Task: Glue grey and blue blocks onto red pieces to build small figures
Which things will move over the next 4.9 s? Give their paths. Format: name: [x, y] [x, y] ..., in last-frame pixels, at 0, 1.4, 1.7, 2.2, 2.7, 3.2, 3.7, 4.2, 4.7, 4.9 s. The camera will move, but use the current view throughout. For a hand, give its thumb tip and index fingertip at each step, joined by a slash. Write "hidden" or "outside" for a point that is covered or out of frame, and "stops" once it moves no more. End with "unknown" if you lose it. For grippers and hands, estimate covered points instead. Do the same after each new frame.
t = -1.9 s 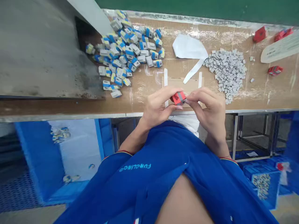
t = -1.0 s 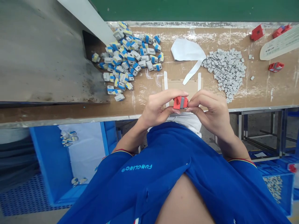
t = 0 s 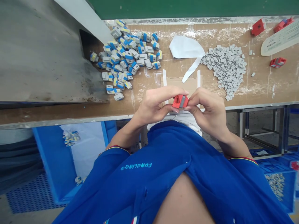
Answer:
red toy body piece with grey stripe: [180, 102] [171, 90] [171, 92] [170, 89] [169, 89] [166, 88] [167, 91] [167, 90] [164, 97] [168, 100]
left hand: [183, 113]/[191, 95] [173, 106]/[178, 78] [173, 106]/[178, 82] [172, 104]/[177, 80] [172, 103]/[174, 81] [169, 104]/[173, 81] [169, 104]/[173, 82] [169, 100]/[172, 86] [163, 103]/[166, 91] [172, 108]/[171, 96]
right hand: [182, 104]/[189, 113] [179, 97]/[174, 98] [179, 99]/[174, 104] [178, 98]/[176, 102] [175, 96]/[177, 103] [172, 95]/[174, 100] [173, 97]/[176, 104] [172, 96]/[174, 103] [201, 94]/[199, 93] [187, 104]/[189, 99]

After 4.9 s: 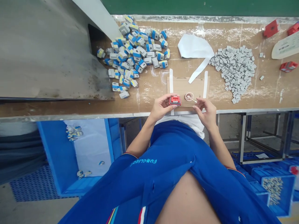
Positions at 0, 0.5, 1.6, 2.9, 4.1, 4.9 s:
red toy body piece with grey stripe: [175, 100] [179, 104] stops
thin wooden glue stick: [192, 100] [195, 98] [194, 96] [198, 95] [187, 99] [188, 101]
right hand: [193, 105]/[195, 100] [198, 100]/[195, 98] [195, 95]/[194, 99] [206, 94]/[205, 95] [191, 98]/[190, 99] [191, 100]/[190, 103]

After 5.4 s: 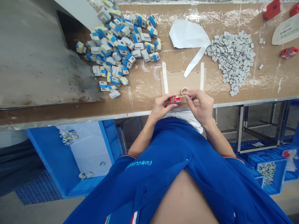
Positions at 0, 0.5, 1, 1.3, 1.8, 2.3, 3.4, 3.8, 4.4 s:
red toy body piece with grey stripe: [176, 100] [176, 100] [175, 99] [175, 99] [175, 100] [173, 99] [150, 93] [166, 85] [186, 84]
thin wooden glue stick: [182, 96] [185, 98] [184, 100] [182, 100] [189, 95] [189, 93] [186, 94] hidden hidden
grey, blue and yellow block: [155, 57] [155, 57] [155, 57] [155, 57] [155, 57] [155, 57] [160, 55] [191, 83] [226, 78]
left hand: [178, 107]/[177, 95] [178, 107]/[177, 95] [177, 105]/[178, 96] [176, 105]/[178, 96] [176, 105]/[178, 96] [174, 104]/[174, 94] [146, 97]/[149, 81] [168, 95]/[164, 67] [190, 91]/[193, 73]
right hand: [186, 97]/[184, 98] [189, 98]/[188, 99] [188, 102]/[187, 104] [186, 103]/[185, 104] [196, 97]/[195, 98] [192, 93]/[189, 91] [160, 62]/[159, 57] [197, 84]/[190, 70] [225, 84]/[219, 67]

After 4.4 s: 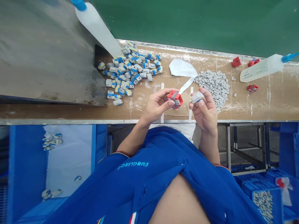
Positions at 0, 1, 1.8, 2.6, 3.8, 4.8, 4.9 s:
red toy body piece with grey stripe: [174, 99] [179, 106] [177, 105] [188, 107] [178, 111] [170, 110] [171, 109]
grey, blue and yellow block: [197, 97] [186, 104] [182, 103] [194, 101] [182, 98] [184, 100] [185, 98]
left hand: [176, 104]/[180, 93] [178, 100]/[183, 107] [179, 102]/[183, 106] [188, 107]/[186, 104] [178, 120]/[181, 97] [160, 117]/[168, 95] [162, 117]/[170, 94]
right hand: [200, 101]/[198, 91] [185, 112]/[191, 103] [182, 110]/[184, 101] [179, 113]/[196, 96] [177, 117]/[184, 95] [165, 118]/[178, 88] [167, 117]/[178, 87]

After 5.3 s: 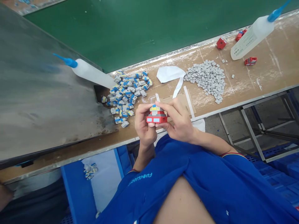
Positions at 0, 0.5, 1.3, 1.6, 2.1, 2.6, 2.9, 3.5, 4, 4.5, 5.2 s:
red toy body piece with grey stripe: [156, 118] [153, 118] [138, 121] [135, 121] [148, 116] [160, 123] [161, 128] [158, 129] [160, 131] [160, 131] [155, 124]
grey, blue and yellow block: [155, 109] [151, 108] [136, 114] [134, 114] [146, 108] [161, 114] [163, 120] [163, 119] [165, 123] [164, 122] [160, 116]
white and camouflage fabric scrap: [170, 74] [170, 74] [165, 71] [165, 62] [177, 67] [179, 66] stops
left hand: [152, 124]/[153, 105] [151, 126]/[147, 101] [136, 126]/[138, 110] [133, 125]/[135, 109] [153, 122]/[148, 103] [163, 125]/[161, 108] [162, 129]/[163, 115] [161, 133]/[160, 116] [162, 132]/[165, 118] [161, 137]/[163, 119] [155, 127]/[159, 113]
right hand: [154, 126]/[151, 103] [150, 124]/[148, 101] [166, 80]/[164, 79] [166, 58]/[165, 60] [171, 58]/[173, 55] [162, 101]/[164, 131] [164, 109]/[166, 134] [165, 114]/[161, 136] [166, 118]/[164, 140] [165, 117]/[163, 140] [159, 108]/[157, 132]

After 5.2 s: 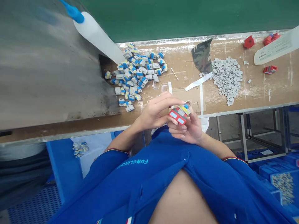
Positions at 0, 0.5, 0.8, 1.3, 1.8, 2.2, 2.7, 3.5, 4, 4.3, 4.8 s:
red toy body piece with grey stripe: [178, 116] [180, 114] [178, 113] [182, 112] [184, 116] [192, 102] [188, 105] [188, 105] [203, 113] [200, 110] [202, 108]
grey, blue and yellow block: [185, 109] [187, 108] [184, 106] [187, 106] [190, 109] [195, 110] [193, 113] [190, 117] [201, 126] [198, 122] [200, 120]
left hand: [180, 120]/[186, 106] [181, 120]/[188, 106] [178, 118]/[185, 103] [184, 116]/[189, 103] [186, 119]/[192, 105] [188, 128]/[192, 95] [196, 130]/[193, 101] [191, 127]/[193, 99] [195, 133]/[200, 105] [194, 130]/[197, 101] [197, 126]/[203, 100]
right hand: [184, 100]/[177, 124] [189, 100]/[178, 123] [187, 100]/[176, 121] [193, 102]/[180, 121] [194, 103]/[183, 125] [192, 117]/[183, 108] [190, 121]/[181, 111] [193, 124]/[191, 95] [200, 132]/[204, 107] [194, 129]/[194, 104] [193, 124]/[200, 92]

